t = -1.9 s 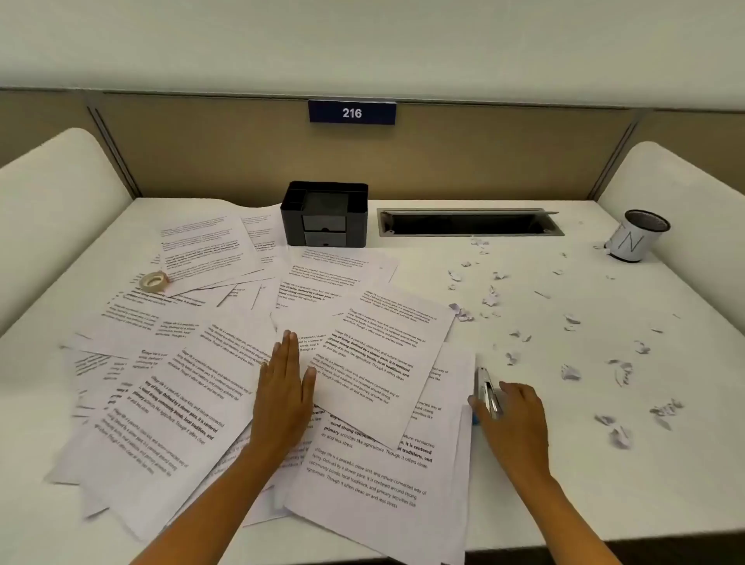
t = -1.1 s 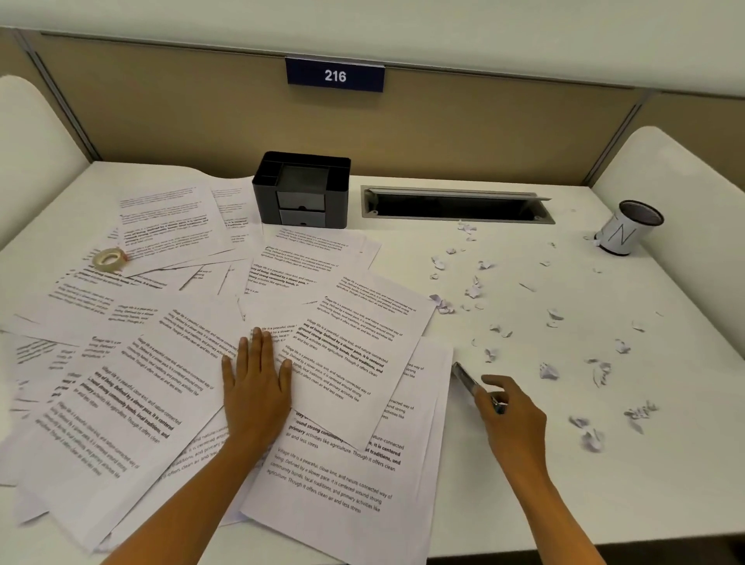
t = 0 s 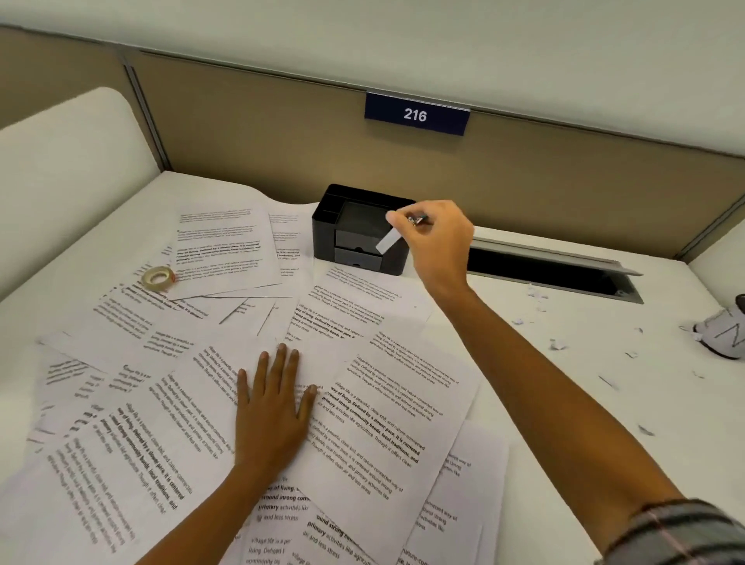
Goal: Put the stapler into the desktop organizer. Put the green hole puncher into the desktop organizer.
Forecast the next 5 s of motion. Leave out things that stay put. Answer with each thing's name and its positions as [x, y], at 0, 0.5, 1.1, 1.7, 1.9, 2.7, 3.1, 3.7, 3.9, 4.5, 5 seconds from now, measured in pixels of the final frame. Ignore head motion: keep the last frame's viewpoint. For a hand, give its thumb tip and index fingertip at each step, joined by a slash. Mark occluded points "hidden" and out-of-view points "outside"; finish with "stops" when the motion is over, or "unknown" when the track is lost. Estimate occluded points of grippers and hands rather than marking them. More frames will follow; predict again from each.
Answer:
silver and blue stapler: [400, 230] [328, 198] [326, 208] [324, 218] stops
green hole puncher: hidden hidden hidden hidden hidden outside outside outside outside [171, 390] [260, 380]
left hand: [312, 388]/[291, 349] [309, 385]/[289, 347] [307, 383]/[288, 346] [305, 384]/[288, 347] [305, 384]/[289, 348] [212, 412]/[204, 381] outside outside outside [161, 420]/[152, 356] [246, 393]/[256, 336]
right hand: [386, 206]/[391, 213] [322, 171]/[335, 187] [304, 209]/[328, 215] [314, 206]/[330, 216] [326, 211]/[336, 219] [294, 396]/[300, 365] [206, 421]/[232, 365] [207, 416]/[232, 366] [208, 416]/[232, 366] [215, 372]/[225, 363] [255, 369]/[283, 353]

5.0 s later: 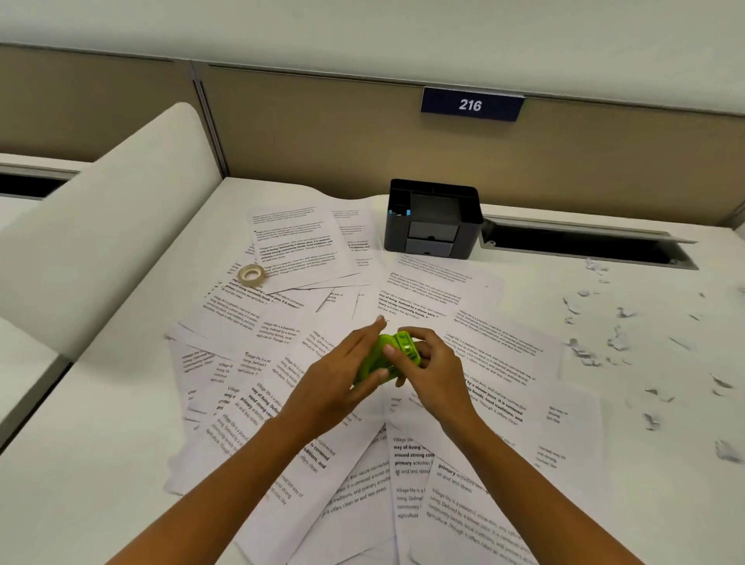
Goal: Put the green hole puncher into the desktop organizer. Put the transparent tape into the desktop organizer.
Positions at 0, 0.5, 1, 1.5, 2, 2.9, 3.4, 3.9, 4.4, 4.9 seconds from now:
green hole puncher: [390, 353] [467, 261] [487, 195] [472, 206] [468, 213] stops
roll of transparent tape: [251, 275] [251, 275] [251, 275] [251, 275] [251, 275] [251, 275] [251, 275] [251, 275] [250, 267] [362, 295]
left hand: [386, 363]/[383, 315] [382, 323]/[373, 296] [380, 327]/[373, 298] [378, 325]/[371, 298] [377, 325]/[372, 298] [376, 323]/[371, 297] [377, 323]/[369, 300] [298, 287]/[284, 258] [260, 279]/[251, 261] [367, 294]/[356, 290]
right hand: [391, 342]/[404, 329] [481, 245]/[494, 243] [488, 182]/[505, 179] [461, 203]/[477, 202] [475, 207]/[485, 201] [469, 214]/[465, 215] [397, 307]/[414, 284] [394, 322]/[420, 294] [397, 321]/[419, 293] [382, 315]/[394, 284]

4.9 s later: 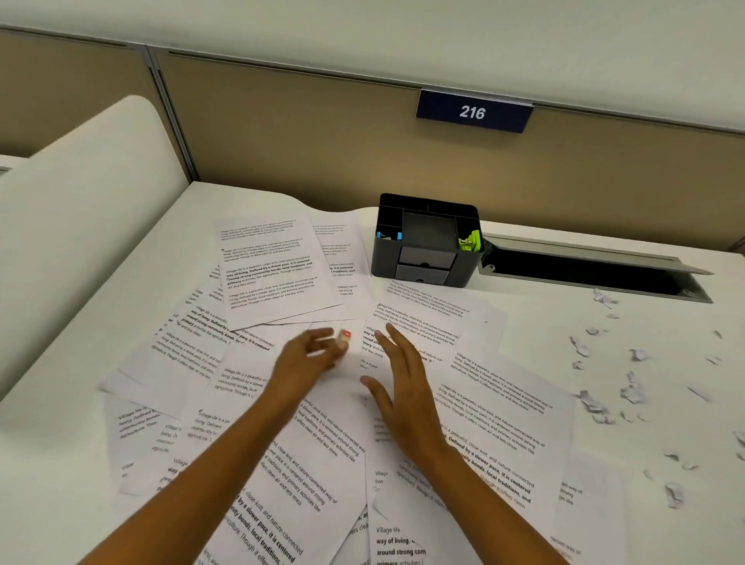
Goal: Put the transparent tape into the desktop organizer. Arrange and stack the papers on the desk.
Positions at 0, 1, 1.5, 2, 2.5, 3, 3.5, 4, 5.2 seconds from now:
roll of transparent tape: [343, 339] [406, 321] [433, 217] [419, 221] [423, 227] stops
stack of printed papers: [483, 431] [483, 431] [483, 431] [483, 431] [483, 431] [483, 431] [483, 431] [483, 431] [420, 469]
left hand: [348, 343]/[336, 332] [361, 354]/[344, 321] [355, 354]/[342, 319] [353, 353]/[342, 318] [353, 353]/[342, 319] [352, 352]/[340, 319] [344, 416]/[348, 393] [385, 509]/[369, 462] [391, 472]/[383, 446]
right hand: [365, 369]/[381, 330] [388, 326]/[407, 292] [427, 223]/[439, 200] [415, 230]/[427, 217] [419, 234]/[433, 226] [433, 253]/[447, 238] [510, 417]/[520, 394] [546, 551]/[583, 530] [569, 564]/[614, 529]

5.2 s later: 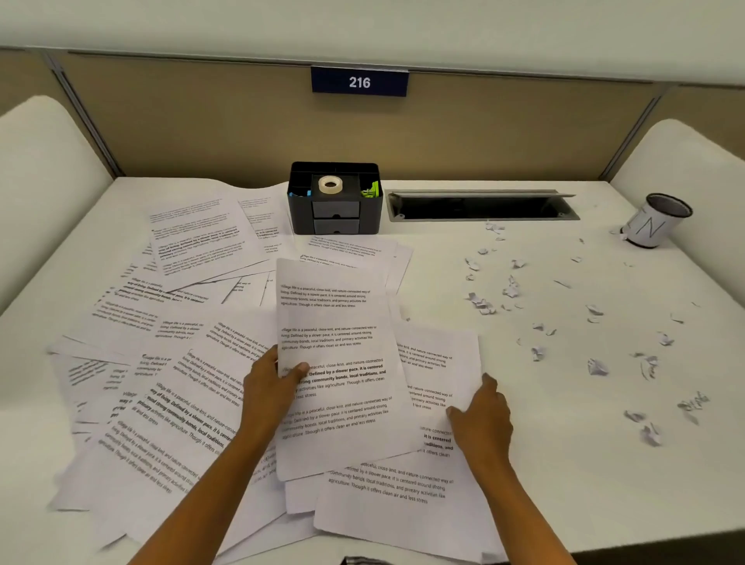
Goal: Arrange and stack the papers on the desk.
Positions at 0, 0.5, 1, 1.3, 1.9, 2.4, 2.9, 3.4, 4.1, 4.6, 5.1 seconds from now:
stack of printed papers: [340, 367] [287, 333] [330, 312] [345, 313] [337, 258] [330, 304] [319, 314] [356, 274] [322, 373] [283, 388] [265, 383]
left hand: [305, 361]/[299, 346] [247, 332]/[240, 320] [267, 303]/[272, 299] [277, 297]/[288, 294] [245, 252]/[239, 233] [216, 270]/[220, 257] [204, 315]/[222, 310] [189, 343]/[188, 326] [209, 399]/[172, 385] [220, 405]/[202, 387] [192, 387]/[168, 367]
right hand: [455, 407]/[487, 377] [505, 332]/[515, 326] [442, 296]/[448, 289] [421, 293]/[415, 291] [388, 265]/[413, 241] [379, 291]/[398, 273] [367, 332]/[372, 314] [387, 329]/[390, 314] [358, 385]/[355, 375] [322, 386]/[320, 380] [305, 395]/[331, 362]

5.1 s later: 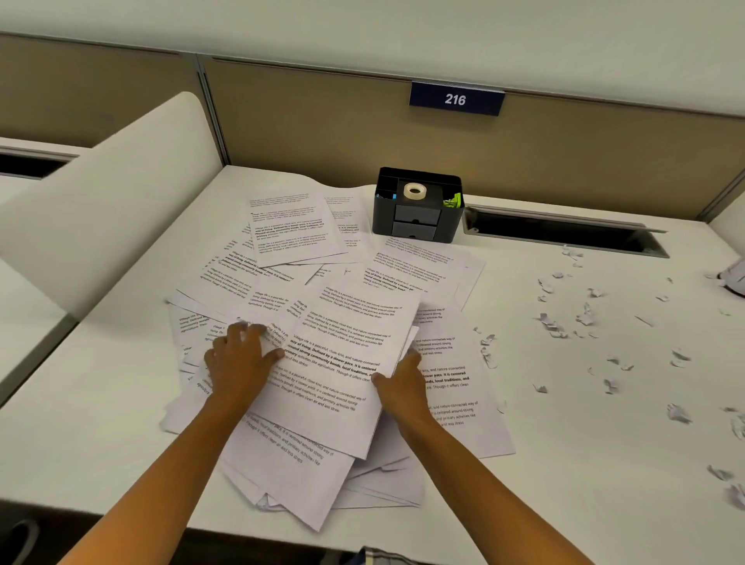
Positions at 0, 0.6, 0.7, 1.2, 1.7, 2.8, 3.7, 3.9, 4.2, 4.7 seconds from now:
stack of printed papers: [332, 363] [338, 356] [337, 354] [357, 316] [407, 261] [421, 309] [424, 353] [398, 363] [363, 373] [364, 346]
left hand: [278, 351]/[260, 330] [300, 365]/[260, 334] [302, 364]/[260, 340] [334, 332]/[313, 311] [363, 236]/[343, 222] [375, 297]/[367, 284] [283, 364]/[231, 347] [301, 371]/[259, 355] [305, 361]/[289, 354] [306, 316]/[307, 314]
right hand: [377, 377]/[402, 353] [370, 374]/[388, 352] [373, 374]/[388, 350] [404, 313]/[413, 292] [472, 254]/[497, 238] [468, 324]/[455, 324] [461, 353]/[457, 350] [436, 352]/[437, 348] [404, 357]/[421, 346] [403, 340]/[423, 311]

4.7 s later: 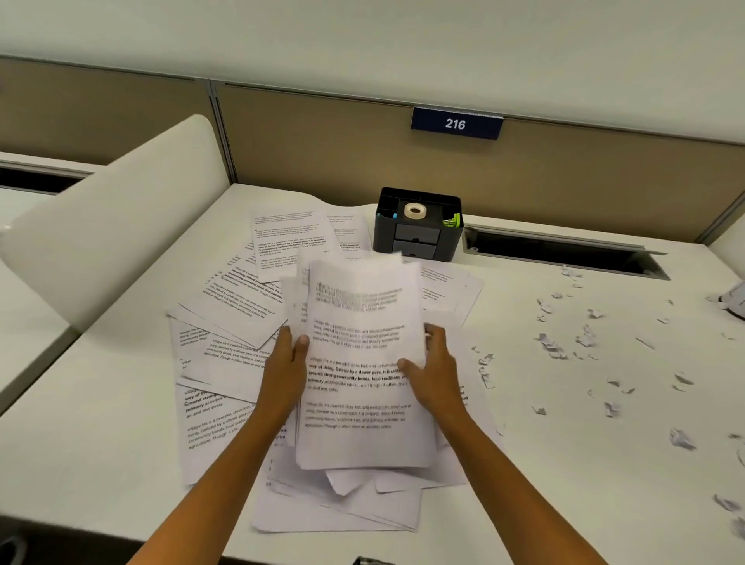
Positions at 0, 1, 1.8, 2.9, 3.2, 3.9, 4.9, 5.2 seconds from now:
stack of printed papers: [361, 363] [384, 313] [385, 319] [392, 323] [415, 324] [425, 395] [410, 327] [402, 320]
left hand: [303, 333]/[305, 330] [315, 253]/[284, 206] [317, 283]/[302, 255] [342, 348]/[336, 330] [357, 340]/[363, 338] [374, 374]/[365, 362] [358, 298]/[356, 289] [351, 296]/[338, 284]
right hand: [399, 358]/[420, 329] [454, 281]/[494, 246] [435, 304]/[459, 275] [438, 360]/[440, 346] [484, 342]/[482, 334] [479, 390]/[482, 374] [474, 328]/[476, 323] [461, 331]/[472, 320]

